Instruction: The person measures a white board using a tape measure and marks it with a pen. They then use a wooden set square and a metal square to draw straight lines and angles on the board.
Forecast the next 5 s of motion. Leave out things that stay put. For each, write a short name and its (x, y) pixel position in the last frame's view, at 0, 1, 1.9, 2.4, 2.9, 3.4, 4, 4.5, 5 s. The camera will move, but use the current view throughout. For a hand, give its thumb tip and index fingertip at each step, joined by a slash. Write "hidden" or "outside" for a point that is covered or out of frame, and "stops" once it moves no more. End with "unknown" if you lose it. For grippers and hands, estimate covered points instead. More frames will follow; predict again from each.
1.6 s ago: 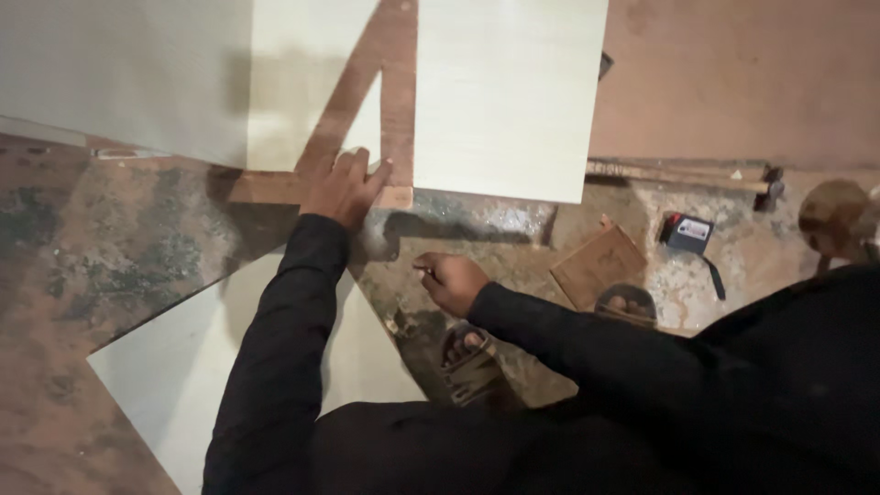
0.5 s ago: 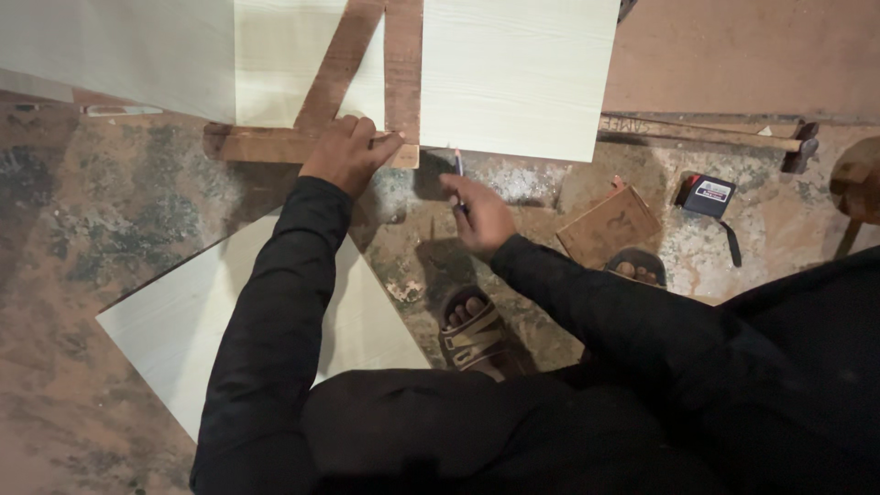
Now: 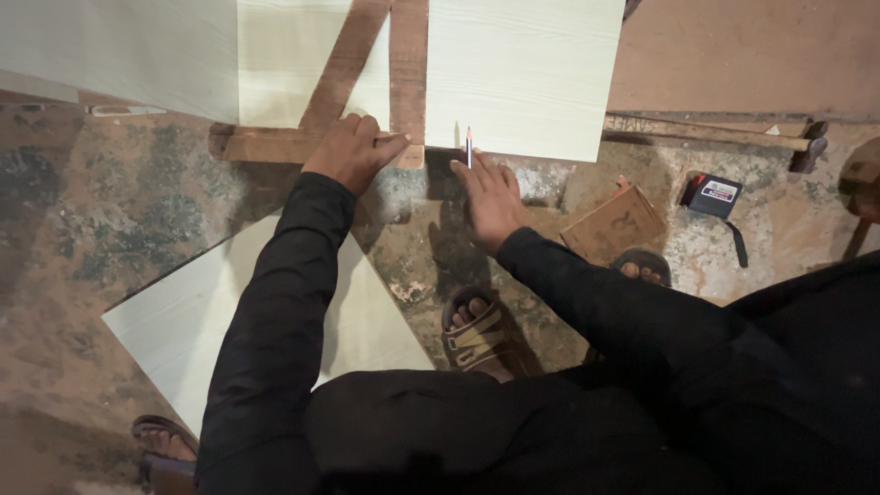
wooden triangular set square: (377, 48) (380, 49) (379, 52) (378, 49) (376, 45) (373, 61) (370, 62) (368, 62) (362, 69)
blue pencil: (469, 148) (468, 148) (489, 24) (472, 85) (457, 144) (441, 200) outside (440, 147) (496, 221)
left hand: (373, 144)/(400, 135) (373, 142)/(402, 138) (372, 124)/(410, 91) (386, 131)/(413, 93) (379, 136)/(409, 94) (366, 125)/(409, 97) (375, 123)/(408, 104) (387, 127)/(408, 111) (378, 152)/(394, 118)
right hand: (470, 207)/(458, 160) (465, 209)/(458, 159) (478, 22)/(479, 3) unknown

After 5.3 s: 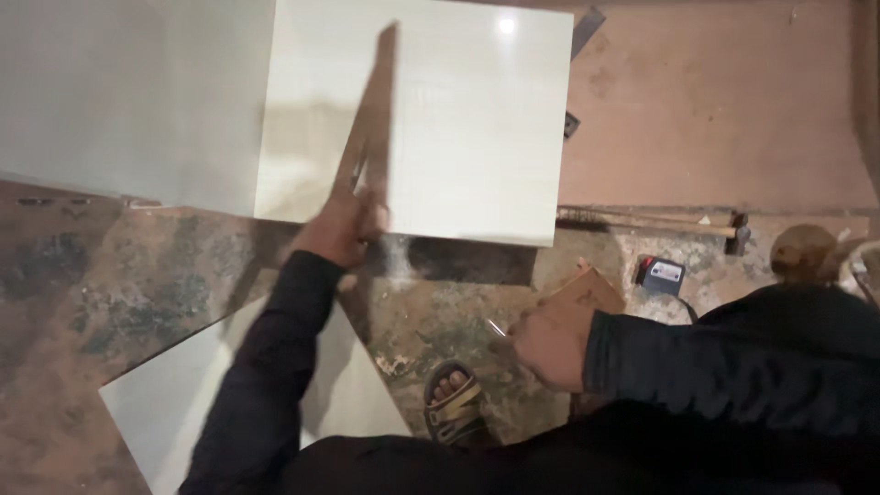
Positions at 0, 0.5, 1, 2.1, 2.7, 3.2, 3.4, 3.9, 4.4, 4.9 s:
wooden triangular set square: (369, 151) (473, 86) outside (494, 27) (409, 114) (513, 202) (527, 213) (580, 245) (534, 206) (534, 206)
blue pencil: (498, 330) (670, 31) outside (537, 46) hidden hidden hidden hidden outside outside
L-shaped metal square: (586, 30) (586, 30) (586, 30) (586, 30) hidden hidden hidden hidden (496, 13) outside
right hand: (543, 353)/(516, 342) (605, 130)/(651, 48) (636, 6)/outside (534, 61)/(524, 52) (574, 80)/(576, 64) (579, 70)/(587, 56) (551, 54)/(554, 41) (587, 5)/outside outside outside

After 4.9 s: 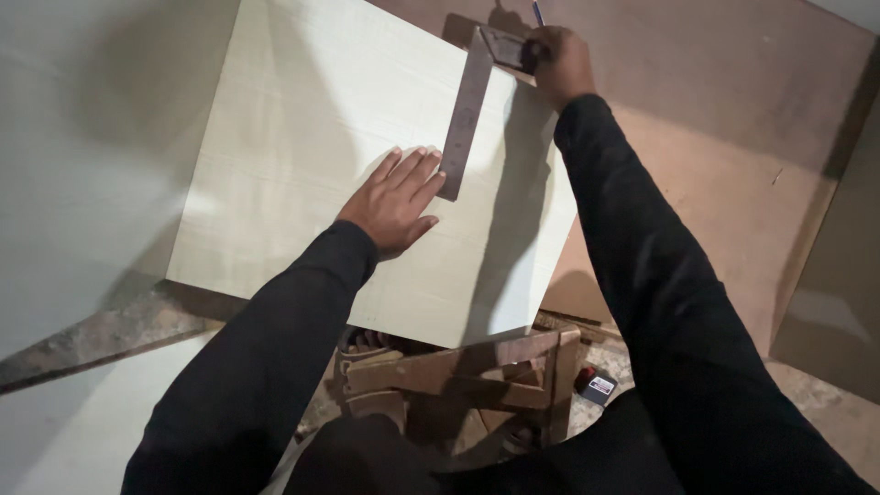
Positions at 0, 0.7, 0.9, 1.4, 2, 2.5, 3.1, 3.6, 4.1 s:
wooden triangular set square: (488, 381) (488, 381) (488, 381) (488, 381) (488, 381) (488, 381) (488, 381) (511, 378) (496, 393)
blue pencil: (538, 15) (546, 26) (547, 27) (541, 31) (539, 30) (535, 39) (659, 176) (731, 255) (718, 234)
L-shaped metal square: (476, 85) (471, 88) (473, 88) (469, 87) (468, 85) (460, 86) (579, 78) (678, 209) (662, 223)
left hand: (434, 221)/(439, 175) (435, 219)/(434, 174) (436, 218)/(434, 174) (437, 217)/(432, 172) (427, 215)/(427, 170) (345, 154)/(338, 116) (345, 148)/(340, 112) (400, 347)/(385, 336) (392, 385)/(390, 364)
right hand: (536, 51)/(531, 49) (513, 77)/(529, 40) (513, 78)/(530, 41) (517, 76)/(529, 39) (514, 77)/(525, 46) (510, 74)/(519, 44) (645, 95)/(660, 72) (688, 248)/(702, 256) (662, 249)/(694, 238)

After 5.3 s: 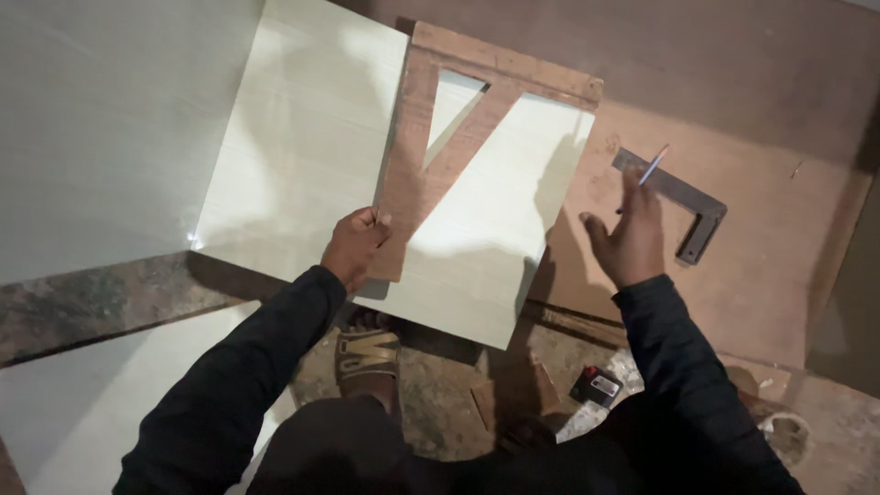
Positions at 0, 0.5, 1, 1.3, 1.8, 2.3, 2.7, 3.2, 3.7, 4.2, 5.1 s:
wooden triangular set square: (447, 138) (450, 104) (603, 161) (567, 178) (501, 178) (463, 179) (520, 156) (495, 183) (471, 177) (464, 193) (519, 166)
blue pencil: (646, 173) (628, 167) (591, 178) (569, 197) (538, 225) (513, 247) (515, 227) (517, 200) (575, 126) (598, 106) (619, 74)
left hand: (390, 220)/(394, 227) (387, 218)/(392, 217) (478, 273)/(488, 260) (490, 289)/(495, 257) (408, 106)/(397, 23) (404, 74)/(426, 26) (475, 53)/outside (474, 83)/(476, 77) (452, 90)/(471, 64) (440, 129)/(452, 99) (531, 239)/(520, 203)
right hand: (586, 217)/(630, 170) (564, 214)/(611, 161) (529, 231)/(552, 193) (555, 233)/(563, 200) (503, 243)/(515, 237) (483, 241)/(493, 217) (543, 278)/(535, 211) (457, 223)/(503, 195) (534, 174)/(556, 141) (570, 166)/(584, 123) (606, 127)/(603, 91)

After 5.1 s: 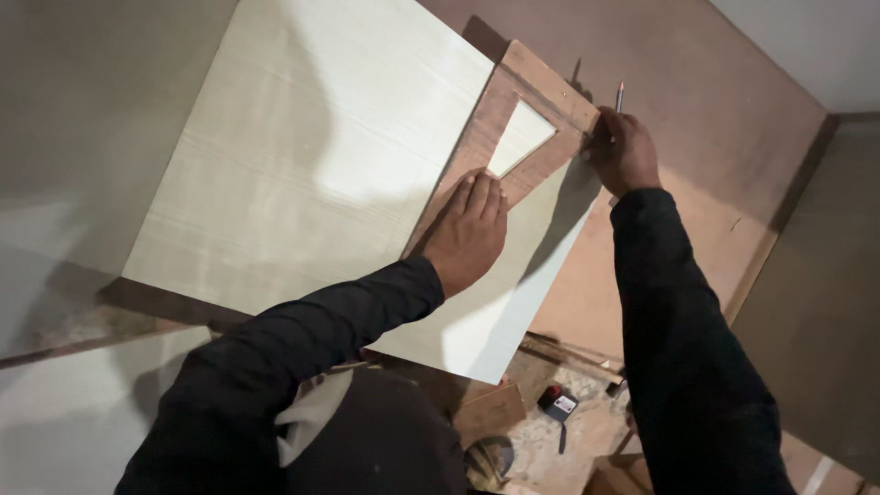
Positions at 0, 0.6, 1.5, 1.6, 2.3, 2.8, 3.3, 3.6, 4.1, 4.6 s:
wooden triangular set square: (506, 154) (503, 153) (490, 158) (496, 160) (588, 140) (399, 212) (402, 234) stops
blue pencil: (619, 99) (625, 89) (612, 97) (614, 96) hidden hidden (443, 310) (439, 301) stops
left hand: (493, 225)/(494, 188) (496, 269)/(500, 233) (481, 255)/(489, 223) (492, 284)/(504, 262) (367, 328)/(372, 301) (344, 301)/(353, 292) (341, 299)/(352, 292) stops
right hand: (590, 144)/(599, 110) (598, 122)/(603, 112) (587, 151)/(594, 113) (585, 147)/(594, 113) (592, 245)/(615, 214) (437, 318)/(433, 288) (427, 352)/(423, 313) (426, 356)/(427, 318) (431, 353)/(431, 318) (433, 355)/(433, 322)

